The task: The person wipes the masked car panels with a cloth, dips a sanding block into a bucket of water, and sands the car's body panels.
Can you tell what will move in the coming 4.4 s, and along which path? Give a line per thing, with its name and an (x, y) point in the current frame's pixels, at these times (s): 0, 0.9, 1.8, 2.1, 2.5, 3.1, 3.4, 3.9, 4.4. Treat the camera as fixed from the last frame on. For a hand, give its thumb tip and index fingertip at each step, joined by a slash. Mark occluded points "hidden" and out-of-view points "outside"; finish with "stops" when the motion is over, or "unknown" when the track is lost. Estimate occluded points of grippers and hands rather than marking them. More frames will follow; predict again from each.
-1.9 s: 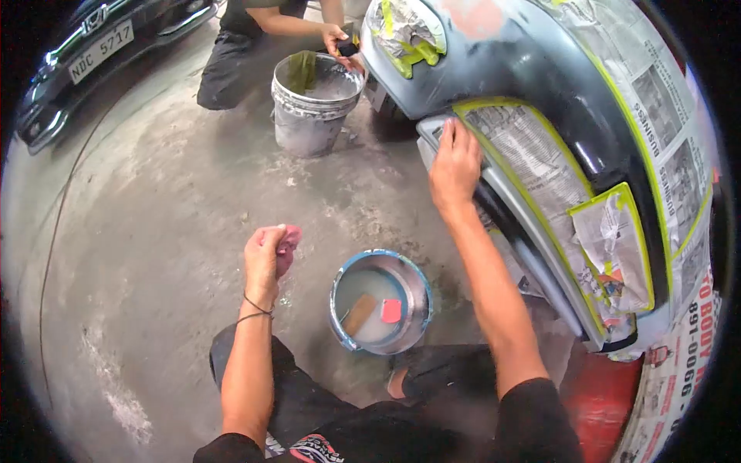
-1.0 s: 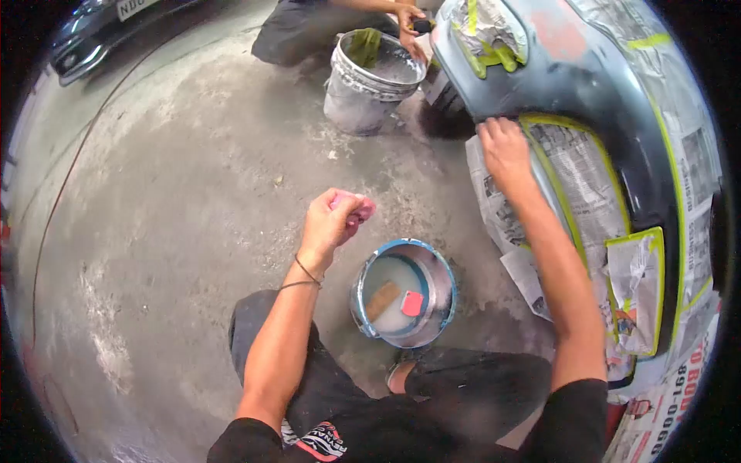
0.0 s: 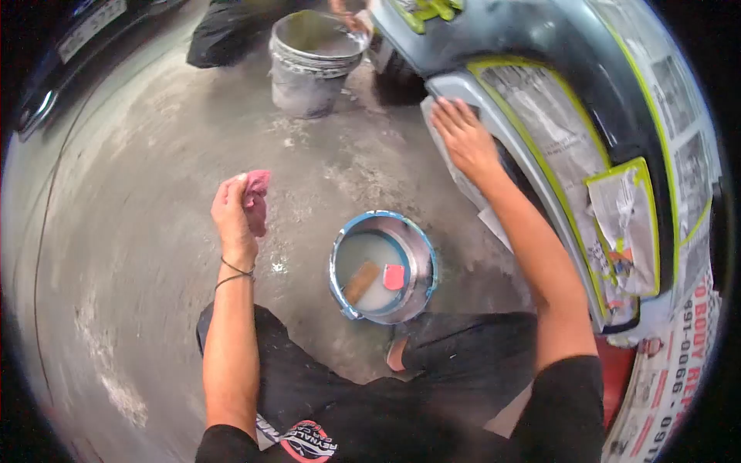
pink cloth: (256, 199) (280, 186) (308, 177) (293, 175) (256, 211) (287, 206) (297, 199) (282, 201) (275, 203)
left hand: (247, 179)/(255, 179) (270, 167)/(274, 170) (282, 162)/(289, 163) (270, 170)/(273, 169) (233, 191)/(239, 189) (267, 180)/(275, 183) (277, 176)/(283, 181) (262, 178)/(270, 177) (253, 175)/(261, 175)
right hand: (449, 137)/(436, 113) (476, 129)/(475, 118) (461, 119)/(461, 116) (468, 124)/(468, 121) (462, 124)/(461, 119) (396, 269)/(381, 258) (508, 49)/(488, 25) (504, 46)/(480, 29) (501, 52)/(475, 33)

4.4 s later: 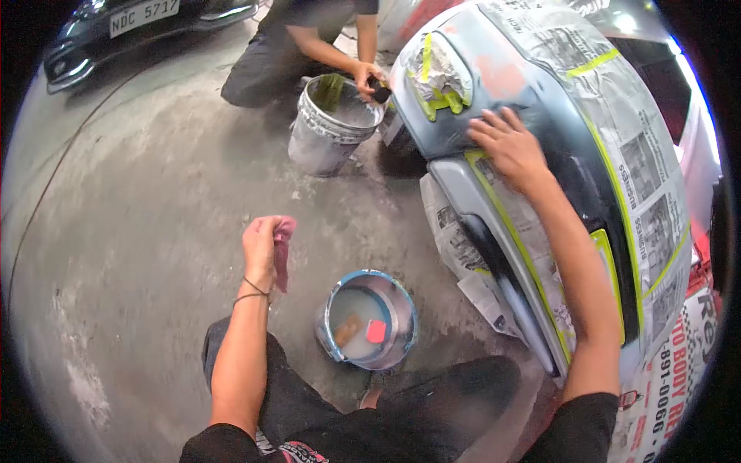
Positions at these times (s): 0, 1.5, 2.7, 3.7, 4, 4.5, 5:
pink cloth: (282, 248) (362, 329) (348, 339) stops
dark sanding block: hidden (475, 304) (355, 303) (366, 278) (380, 282) (395, 278) (389, 272)
left hand: (276, 218)/(282, 220) (401, 302)/(399, 308) (356, 308)/(358, 303) (371, 275)/(361, 261) (384, 287)/(378, 269) (396, 273)/(392, 261) (385, 273)/(385, 262)
right hand: (494, 147)/(476, 129) (499, 287)/(481, 280) (426, 276)/(414, 269) (570, 402)/(554, 410) (589, 416)/(575, 414) (647, 386)/(639, 373) (639, 389)/(634, 385)

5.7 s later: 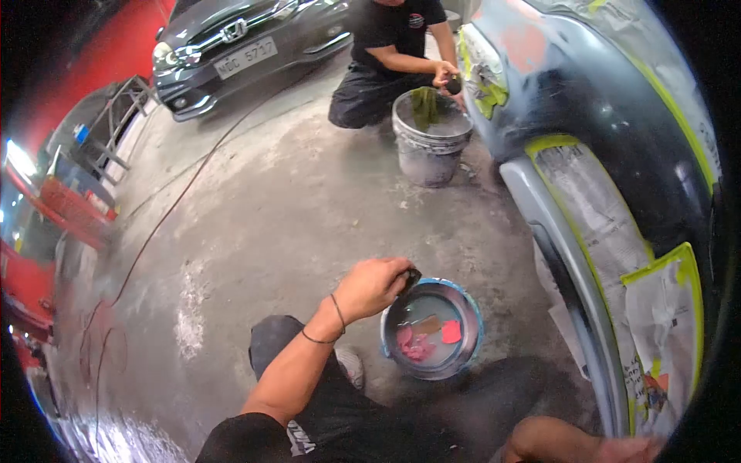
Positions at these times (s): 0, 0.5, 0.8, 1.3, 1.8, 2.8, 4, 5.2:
dark sanding block: (410, 279) (411, 288) (414, 284) (394, 259) (519, 21) hidden (562, 45) (552, 47)
left hand: (403, 278)/(409, 270) (407, 283)/(416, 277) (413, 277)/(418, 271) (393, 253)/(391, 249) (519, 27)/(522, 13) (635, 101)/(656, 78) (555, 78)/(559, 43) (545, 76)/(544, 34)
right hand: (629, 462)/(622, 461) (610, 434)/(613, 445) (606, 438)/(610, 440) (488, 307)/(493, 302) (460, 308)/(473, 297) stops

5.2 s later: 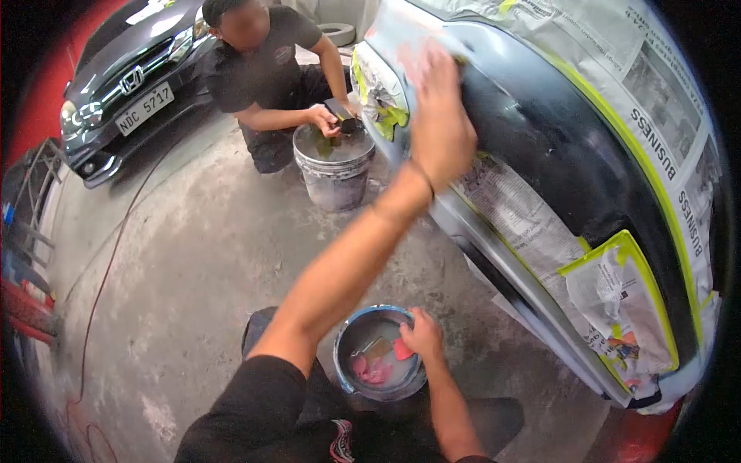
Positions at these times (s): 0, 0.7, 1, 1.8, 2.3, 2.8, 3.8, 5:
dark sanding block: (456, 63) (438, 66) (434, 109) (619, 200) (570, 179) (467, 110) hidden (411, 158)
left hand: (449, 94)/(447, 49) (436, 99)/(428, 57) (434, 139)/(429, 103) (577, 204)/(618, 184) (530, 198)/(558, 157) (459, 147)/(460, 105) (402, 174)/(392, 157) (415, 184)/(402, 153)

